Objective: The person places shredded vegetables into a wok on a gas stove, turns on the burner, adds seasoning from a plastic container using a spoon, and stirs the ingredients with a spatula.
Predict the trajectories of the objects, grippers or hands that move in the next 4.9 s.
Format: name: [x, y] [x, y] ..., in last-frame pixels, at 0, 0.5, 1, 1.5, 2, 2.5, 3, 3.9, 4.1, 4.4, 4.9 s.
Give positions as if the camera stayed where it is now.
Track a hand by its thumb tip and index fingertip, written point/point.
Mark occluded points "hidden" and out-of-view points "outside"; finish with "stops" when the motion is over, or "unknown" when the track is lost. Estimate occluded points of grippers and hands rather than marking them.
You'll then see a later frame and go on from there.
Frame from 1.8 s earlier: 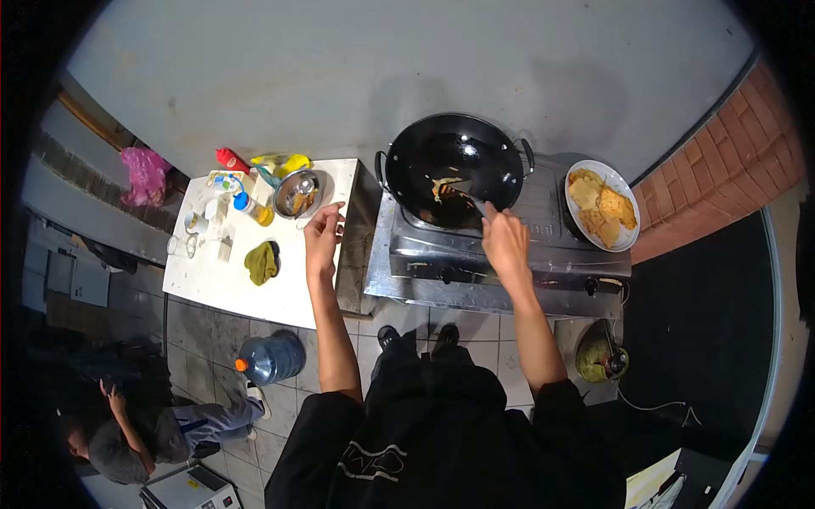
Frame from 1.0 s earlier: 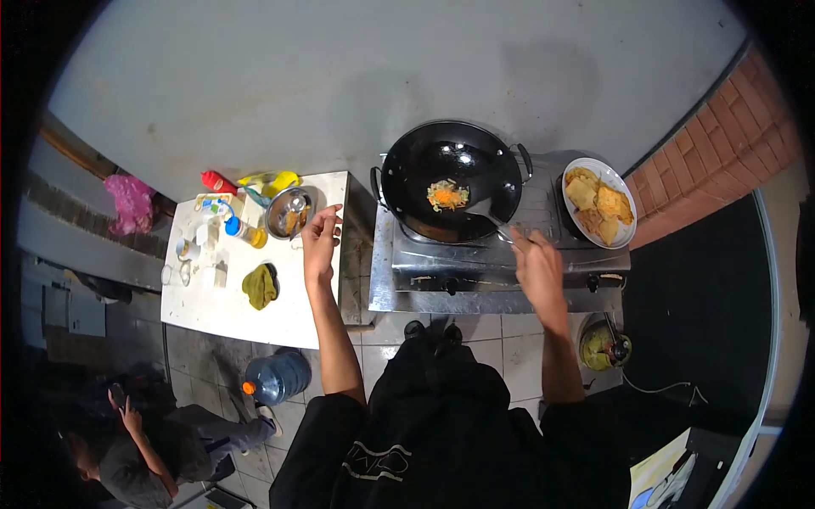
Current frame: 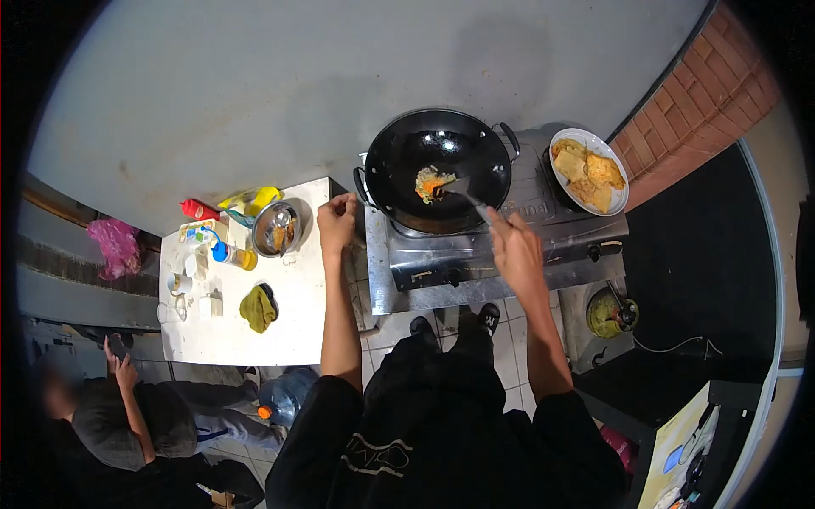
slotted spatula: [472, 200] [459, 204] [449, 199] [464, 198] [468, 183] [459, 184] [464, 171] [470, 189] [474, 187] [468, 180] [476, 170]
shredded vegetables: [433, 183] [435, 180] [433, 176] [431, 177] [429, 177] [432, 177] [442, 177] [444, 166] stops
right hand: [495, 231]/[492, 210] [487, 236]/[481, 214] [474, 230]/[469, 209] [489, 225]/[484, 206] [490, 210]/[486, 192] [479, 209]/[473, 191] [488, 196]/[480, 179] [493, 213]/[486, 195] [499, 213]/[495, 195] [494, 205]/[490, 189] [500, 198]/[498, 185]

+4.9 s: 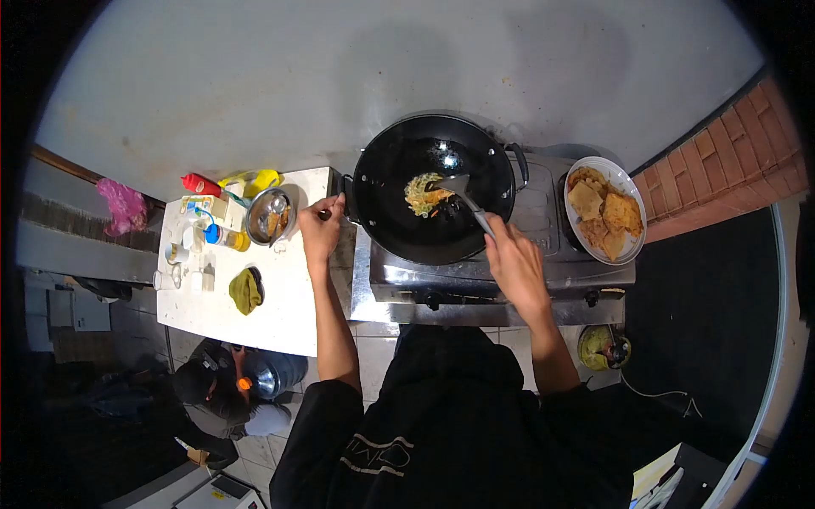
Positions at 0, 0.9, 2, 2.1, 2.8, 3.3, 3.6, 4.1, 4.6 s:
slotted spatula: [469, 201] [458, 207] [449, 222] [453, 221] [453, 210] [442, 218] [445, 213] [462, 206] [442, 218]
right hand: [490, 239]/[490, 223] [478, 240]/[472, 219] [462, 256]/[463, 233] [464, 256]/[465, 234] [466, 252]/[466, 227] [455, 256]/[455, 235] [460, 249]/[460, 228] [472, 243]/[472, 222] [457, 257]/[457, 236]

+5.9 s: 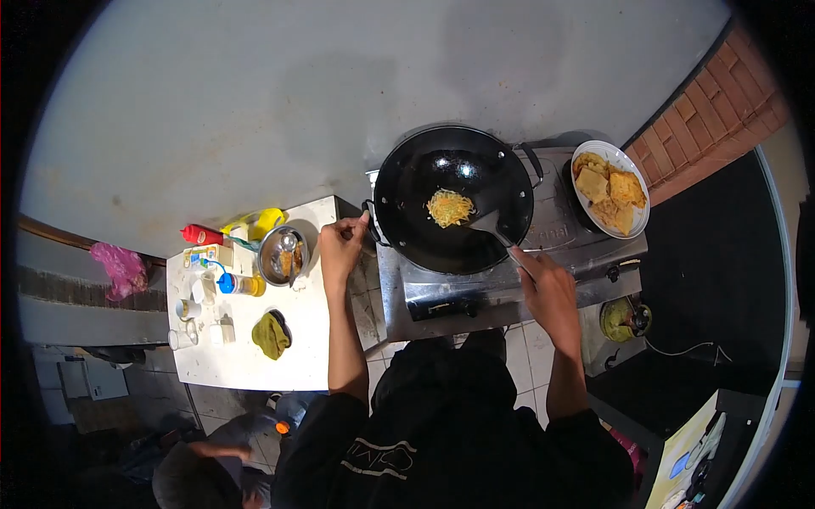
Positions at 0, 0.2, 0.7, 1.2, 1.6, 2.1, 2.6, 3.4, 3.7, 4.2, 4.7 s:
slotted spatula: [499, 235] [483, 223] [473, 220] [488, 218] [477, 216] [484, 216] [486, 233] [472, 216] [474, 216] [483, 220] [476, 220]
right hand: [522, 269]/[517, 246] [508, 256]/[502, 235] [494, 251]/[490, 231] [517, 258]/[510, 235] [502, 246]/[496, 226] [499, 242]/[496, 223] [507, 264]/[502, 244] [495, 241]/[489, 225] [497, 240]/[491, 221] [497, 252]/[494, 232] [495, 248]/[492, 229]

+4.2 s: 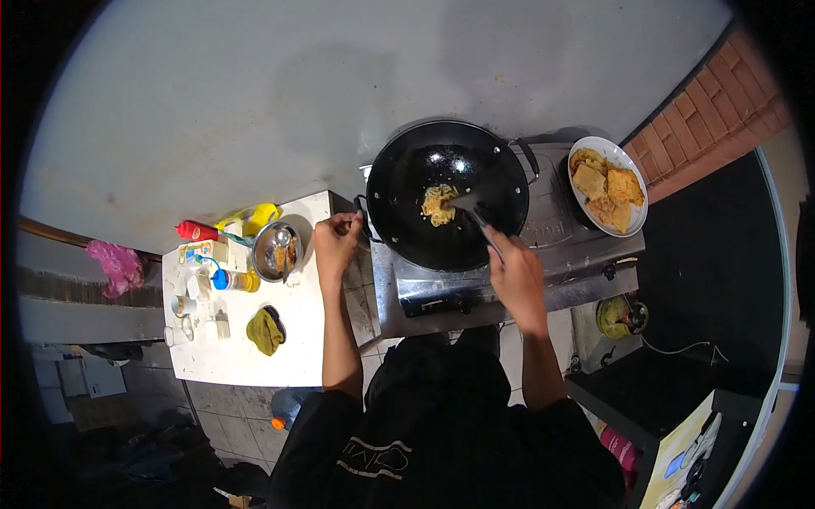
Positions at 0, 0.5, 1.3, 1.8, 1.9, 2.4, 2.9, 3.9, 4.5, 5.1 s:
slotted spatula: [476, 216] [469, 216] [470, 218] [459, 213] [444, 219] [448, 234] [482, 196] [497, 204] [491, 231] [498, 206]
right hand: [490, 249]/[488, 230] [489, 245]/[486, 226] [489, 257]/[486, 235] [479, 247]/[474, 224] [467, 256]/[461, 232] [480, 272]/[471, 249] [509, 227]/[506, 211] [520, 236]/[521, 219] [517, 266]/[507, 244] [521, 234]/[526, 219]

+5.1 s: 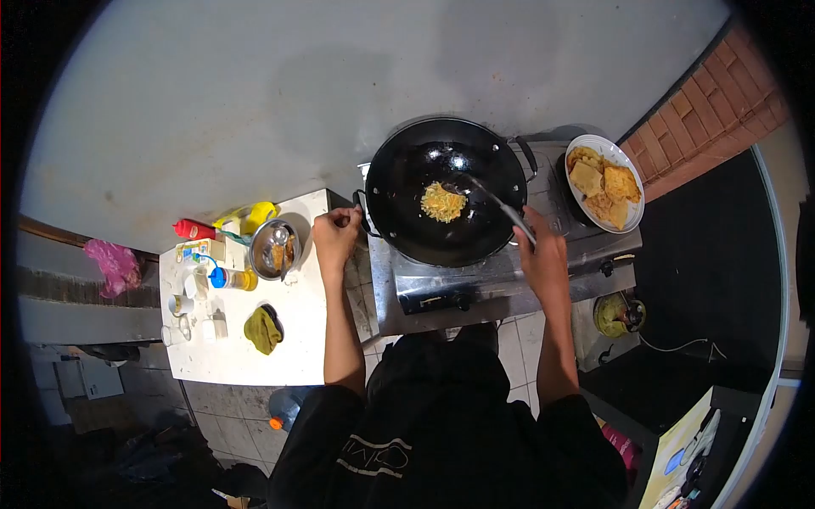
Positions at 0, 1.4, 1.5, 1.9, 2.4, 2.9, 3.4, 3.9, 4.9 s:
slotted spatula: [497, 201] [493, 227] [498, 223] [511, 218] [507, 223] [509, 223] [510, 224] [527, 212] [526, 210]
right hand: [520, 229]/[525, 214] [517, 266]/[521, 247] [521, 259]/[524, 238] [541, 252]/[541, 232] [542, 256]/[540, 238] [538, 255]/[544, 247] [545, 253]/[551, 245] [565, 243]/[565, 231] [622, 220]/[614, 214]

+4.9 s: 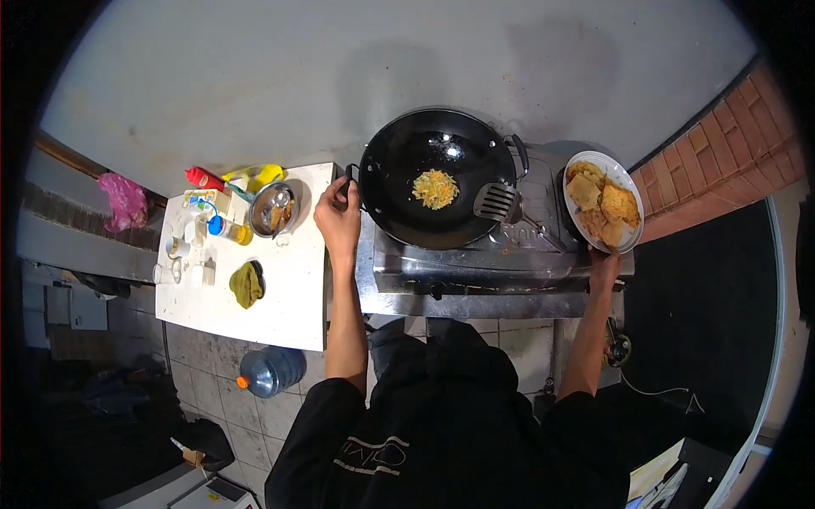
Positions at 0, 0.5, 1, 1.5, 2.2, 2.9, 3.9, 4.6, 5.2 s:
white plate of fritters: [602, 202] [604, 207] [612, 203] [432, 180] [212, 305] [207, 320] [210, 310] [187, 309] [187, 309]
plastic seasoning container with white lid: [195, 232] [195, 232] [195, 232] [195, 232] [195, 232] [195, 232] [195, 228] [197, 237] [481, 275]
left hand: [353, 185]/[344, 181] [336, 191]/[327, 185] [401, 194]/[395, 183] [321, 208]/[346, 198] [178, 334]/[189, 330] [189, 348]/[195, 342] [184, 346]/[189, 342] [147, 250]/[160, 237] [466, 260]/[495, 233]
right hand: [615, 242]/[610, 236] [618, 251]/[614, 244] [631, 263]/[625, 255] [513, 223]/[525, 218] [232, 297]/[232, 295] [209, 303]/[211, 304] [195, 242]/[202, 242] [201, 210]/[207, 212] [528, 256]/[514, 247]

